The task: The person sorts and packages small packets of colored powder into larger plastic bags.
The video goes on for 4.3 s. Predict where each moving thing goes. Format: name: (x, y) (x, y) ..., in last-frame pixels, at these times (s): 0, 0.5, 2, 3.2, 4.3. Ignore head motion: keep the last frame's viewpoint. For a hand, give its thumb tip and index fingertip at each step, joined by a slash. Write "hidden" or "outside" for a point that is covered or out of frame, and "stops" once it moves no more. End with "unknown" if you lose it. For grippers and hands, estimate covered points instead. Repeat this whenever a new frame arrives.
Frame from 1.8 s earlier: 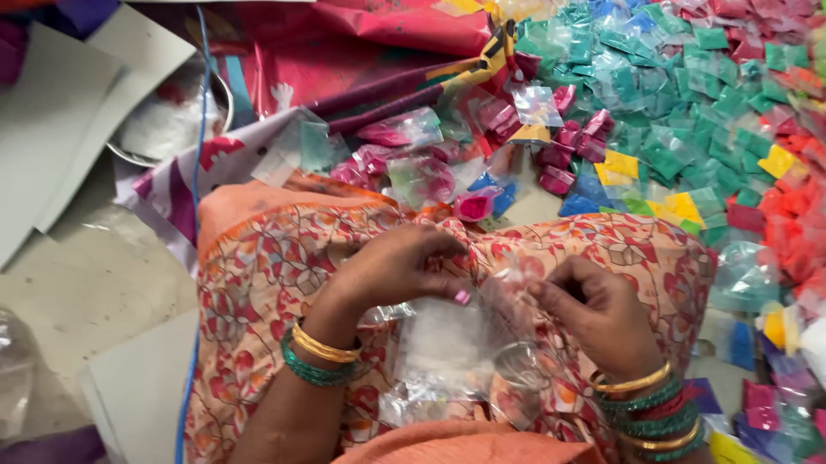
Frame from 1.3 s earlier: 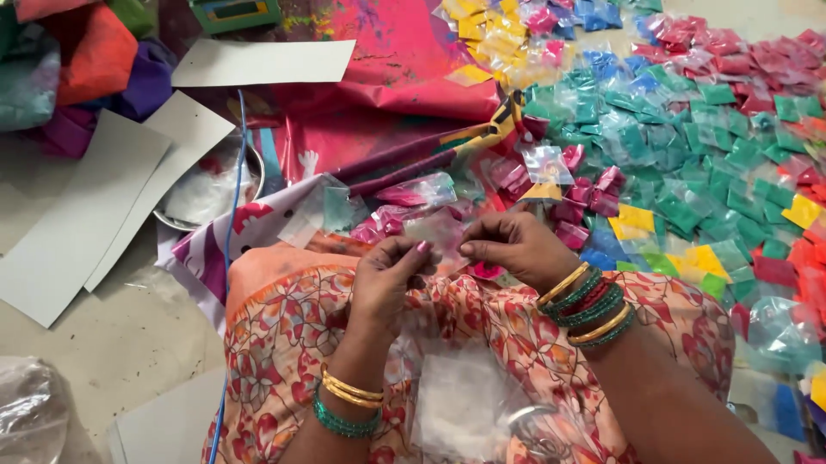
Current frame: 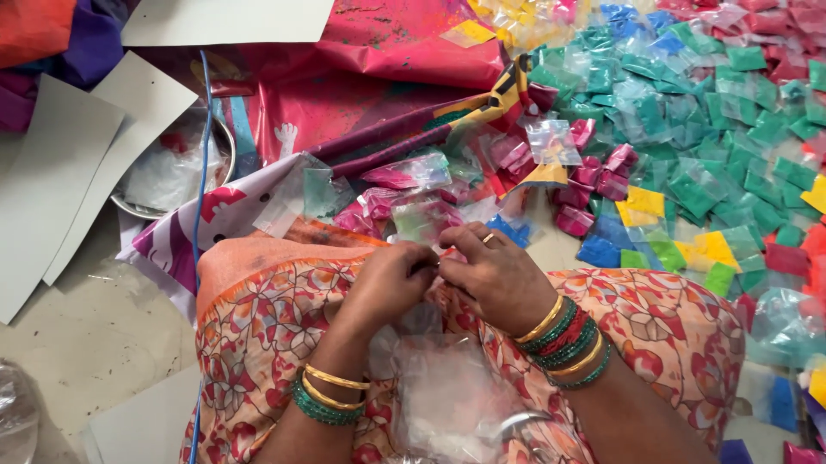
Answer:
small clear plastic pouch: (436, 262) (436, 284) (418, 255) (437, 264) (412, 263)
left hand: (433, 277)/(435, 265) (430, 294)/(428, 291) (453, 296)/(443, 218) (461, 285)/(451, 222) (448, 288)/(436, 218)
right hand: (455, 281)/(446, 269) (451, 329)/(449, 314) (520, 265)/(520, 238) (448, 293)/(444, 285) (478, 291)/(489, 236)

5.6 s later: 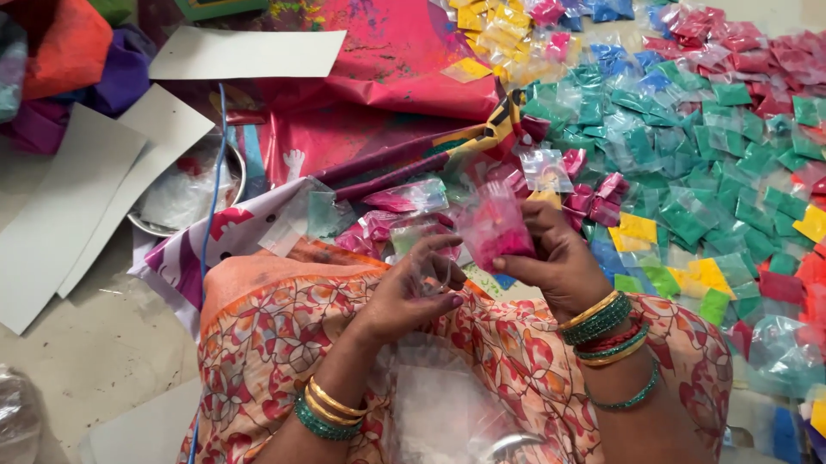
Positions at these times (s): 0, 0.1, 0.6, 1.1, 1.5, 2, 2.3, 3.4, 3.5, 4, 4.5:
left hand: (460, 300)/(458, 241) (459, 300)/(458, 240) (455, 303)/(458, 243) (453, 302)/(455, 250) (454, 309)/(466, 254) (448, 306)/(456, 258) (451, 309)/(459, 266) (449, 301)/(457, 256) (449, 300)/(457, 257) (450, 294)/(454, 247) (449, 294)/(455, 242)
right hand: (501, 261)/(507, 210) (512, 247)/(522, 208) (520, 244)/(523, 205) (521, 250)/(525, 208) (523, 246)/(531, 202) (517, 252)/(526, 206) (506, 254)/(513, 210) (515, 256)/(518, 213) (519, 257)/(519, 211) (519, 263)/(523, 216) (518, 265)/(527, 217)

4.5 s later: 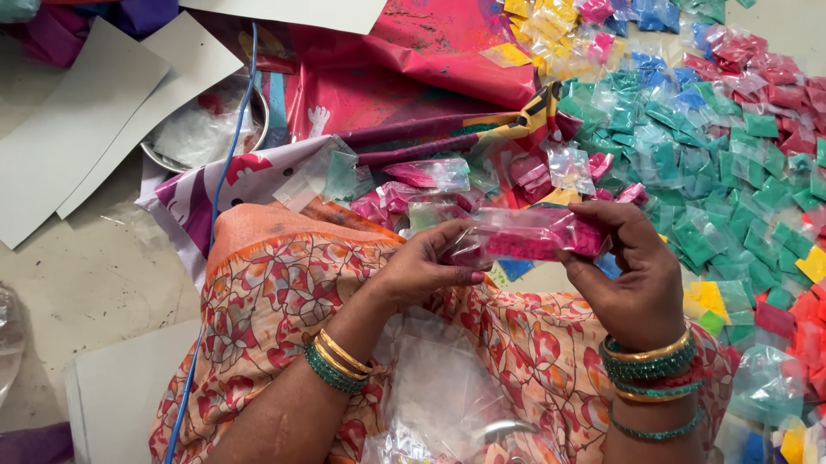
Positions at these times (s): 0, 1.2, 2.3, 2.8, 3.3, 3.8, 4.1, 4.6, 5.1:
small clear plastic pouch: (465, 249) (462, 244) (458, 223) (451, 211) (455, 213) (455, 219) (461, 224) (488, 223) (491, 226)
open packet of magenta powder: (541, 236) (526, 241) (502, 220) (584, 189) (512, 219) (495, 247) (498, 266) stops
left hand: (477, 277)/(490, 227) (472, 268)/(482, 221) (468, 248)/(474, 197) (462, 238)/(463, 186) (462, 237)/(463, 187) (461, 240)/(467, 189) (458, 233)/(474, 198) (486, 229)/(482, 187) (477, 248)/(486, 227)
right hand: (561, 257)/(581, 210) (579, 252)/(591, 203) (537, 241)/(541, 202) (595, 212)/(582, 191) (504, 236)/(505, 216) (503, 258)/(491, 255) (536, 223)/(552, 189) (509, 242)/(513, 227) (513, 243)/(512, 234)

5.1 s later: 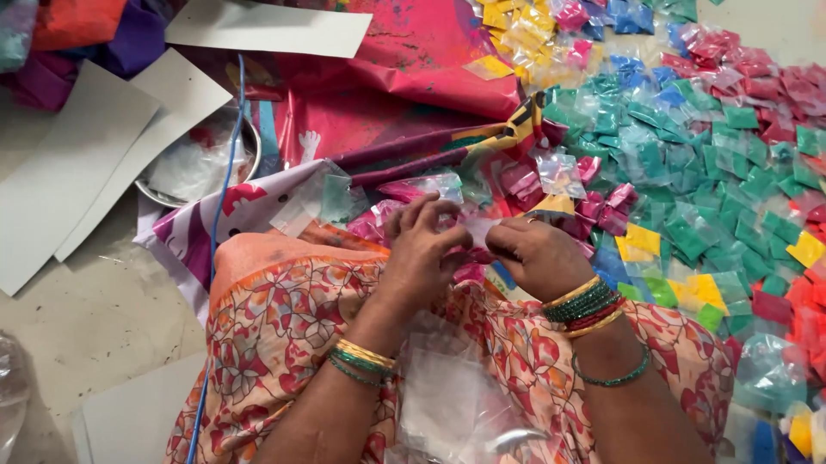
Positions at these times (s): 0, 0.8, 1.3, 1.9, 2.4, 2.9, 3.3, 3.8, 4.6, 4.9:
small clear plastic pouch: (474, 238) (463, 238) (464, 246) (465, 239) (467, 254) (467, 255) (473, 256) (471, 251) stops
left hand: (462, 261)/(470, 240) (449, 233)/(449, 222) (460, 253)/(464, 243) (458, 253)/(462, 243) (442, 244)/(439, 216) (425, 228)/(428, 218) (467, 253)/(471, 232) (476, 275)/(482, 276) (460, 270)/(464, 261) (462, 270)/(466, 261)
right hand: (497, 254)/(495, 245) (489, 247)/(484, 237) (483, 253)/(473, 213) (473, 264)/(487, 200) (499, 250)/(496, 251) (485, 270)/(486, 272) (481, 256)/(476, 259) (472, 259)/(469, 264) (466, 260)/(464, 257) (472, 256)/(469, 249)

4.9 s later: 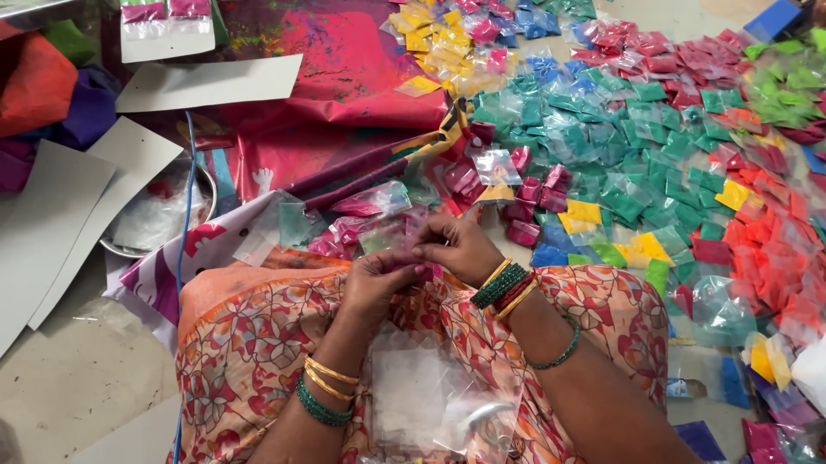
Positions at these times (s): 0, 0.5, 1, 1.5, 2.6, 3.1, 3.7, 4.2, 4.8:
small clear plastic pouch: (416, 245) (416, 240) (691, 257) (734, 305) hidden hidden hidden hidden hidden
left hand: (415, 267)/(418, 258) (417, 268)/(416, 250) (450, 270)/(447, 236) (657, 401)/(674, 389) (653, 413)/(669, 357) (494, 304)/(486, 306) (380, 248)/(364, 240) (370, 233)/(355, 221) (391, 233)/(390, 235)
right hand: (419, 252)/(415, 247) (427, 253)/(429, 244) (725, 257)/(716, 249) (764, 307)/(755, 301) (607, 280)/(592, 280) (484, 257)/(480, 240) (468, 207)/(454, 199) (417, 363)/(390, 320) (403, 341)/(383, 311)

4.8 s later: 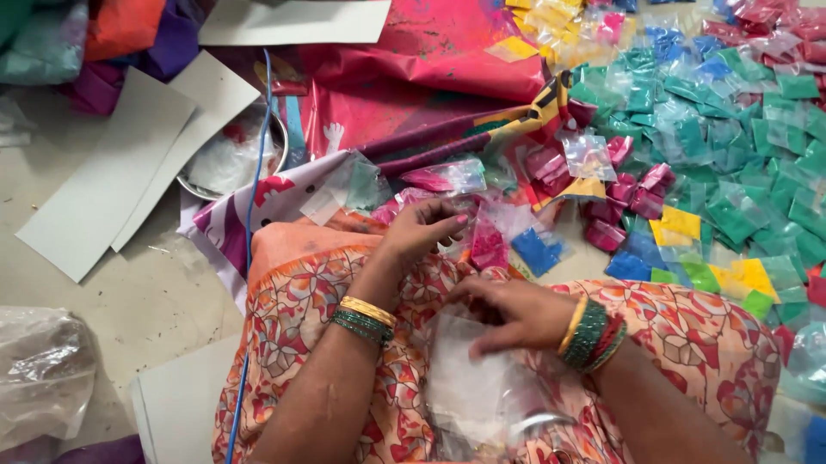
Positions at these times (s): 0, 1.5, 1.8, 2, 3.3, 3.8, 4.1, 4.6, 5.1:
left hand: (461, 220)/(459, 221) (452, 346)/(452, 333) (463, 313)/(459, 317) (461, 321)/(461, 318) (339, 242)/(306, 228) (352, 268)/(324, 252) (353, 272)/(326, 255) (333, 275)/(342, 259) (353, 263)/(358, 252)
right hand: (469, 339)/(450, 303) (475, 341)/(480, 331) (477, 331)/(472, 318) (475, 324)/(463, 304) (732, 368)/(752, 334) (697, 364)/(712, 334) (690, 341)/(699, 314) (656, 201)/(696, 164) (673, 209)/(751, 151)

